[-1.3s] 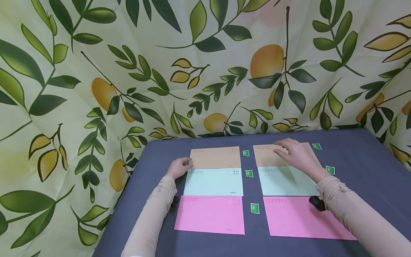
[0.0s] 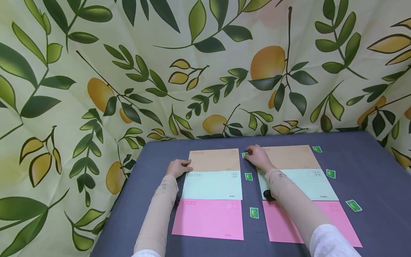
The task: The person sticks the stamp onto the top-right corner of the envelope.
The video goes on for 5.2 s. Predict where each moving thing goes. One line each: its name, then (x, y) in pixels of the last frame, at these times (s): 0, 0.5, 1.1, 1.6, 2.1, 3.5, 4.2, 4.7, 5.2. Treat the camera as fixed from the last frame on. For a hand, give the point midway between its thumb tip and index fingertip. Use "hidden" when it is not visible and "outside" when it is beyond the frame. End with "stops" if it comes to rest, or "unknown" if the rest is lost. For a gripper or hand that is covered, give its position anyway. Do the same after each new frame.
green postage stamp: (245, 155) (245, 154) (236, 150) (229, 153) stops
right hand: (248, 154) (249, 154) (241, 147) (233, 151) (233, 151) (231, 152) (250, 145) (282, 145) (313, 141)

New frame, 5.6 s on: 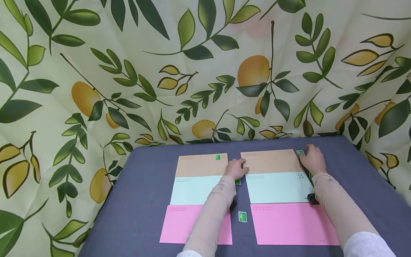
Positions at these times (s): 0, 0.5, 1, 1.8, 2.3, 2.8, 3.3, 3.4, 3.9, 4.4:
green postage stamp: (301, 153) (300, 152) (301, 151) (289, 150) (285, 151) stops
right hand: (309, 150) (309, 153) (309, 153) (297, 151) (293, 151) (293, 151) (290, 153) (289, 153) (288, 153) (287, 149)

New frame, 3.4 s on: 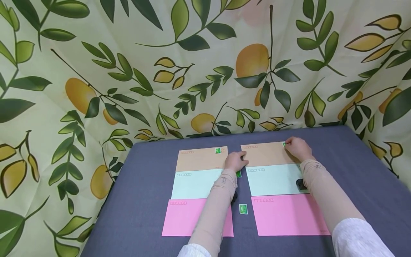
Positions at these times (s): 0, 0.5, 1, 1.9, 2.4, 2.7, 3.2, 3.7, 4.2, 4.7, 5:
green postage stamp: (239, 174) (239, 174) (239, 174) (239, 174) (239, 174) (237, 173) (234, 173) (223, 171) (219, 172) stops
left hand: (250, 157) (249, 158) (245, 159) (204, 177) (188, 190) (182, 190) stops
right hand: (290, 146) (289, 145) (288, 141) (241, 163) (239, 171) (241, 172) (238, 170) (228, 166) (222, 169) (222, 171) (221, 174)

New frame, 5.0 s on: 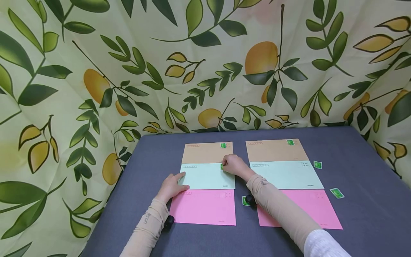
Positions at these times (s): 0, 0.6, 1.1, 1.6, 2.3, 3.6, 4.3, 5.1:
green postage stamp: (317, 165) (317, 165) (317, 165) (317, 165) (317, 165) (319, 163) (300, 163) (298, 164)
left hand: (188, 181) (190, 175) (214, 168) (245, 169) (264, 177) stops
right hand: (226, 168) (226, 164) (243, 159) (278, 154) (324, 159) (327, 163) (305, 162) (305, 163)

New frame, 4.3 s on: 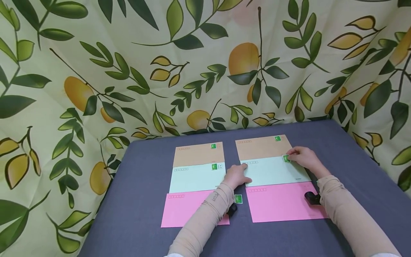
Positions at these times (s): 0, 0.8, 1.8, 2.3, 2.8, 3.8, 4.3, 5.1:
green postage stamp: (238, 199) (238, 199) (238, 199) (238, 199) (238, 199) (238, 198) (237, 198) (230, 191)
left hand: (253, 174) (253, 174) (250, 174) (239, 178) (217, 194) (181, 211) stops
right hand: (292, 157) (292, 158) (288, 159) (271, 161) (248, 179) (240, 198) (241, 198) (232, 192)

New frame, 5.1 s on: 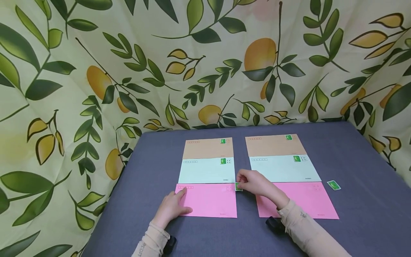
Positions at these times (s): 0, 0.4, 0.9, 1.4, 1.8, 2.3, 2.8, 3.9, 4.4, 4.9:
green postage stamp: (239, 186) (226, 186) stops
left hand: (190, 201) (190, 201) (190, 201) (190, 201) (191, 201) (196, 199) (219, 191) (262, 199) (264, 203) (264, 203)
right hand: (240, 187) (228, 186) (225, 188) (225, 189) (226, 191) (226, 190) (248, 182) (336, 182) unknown

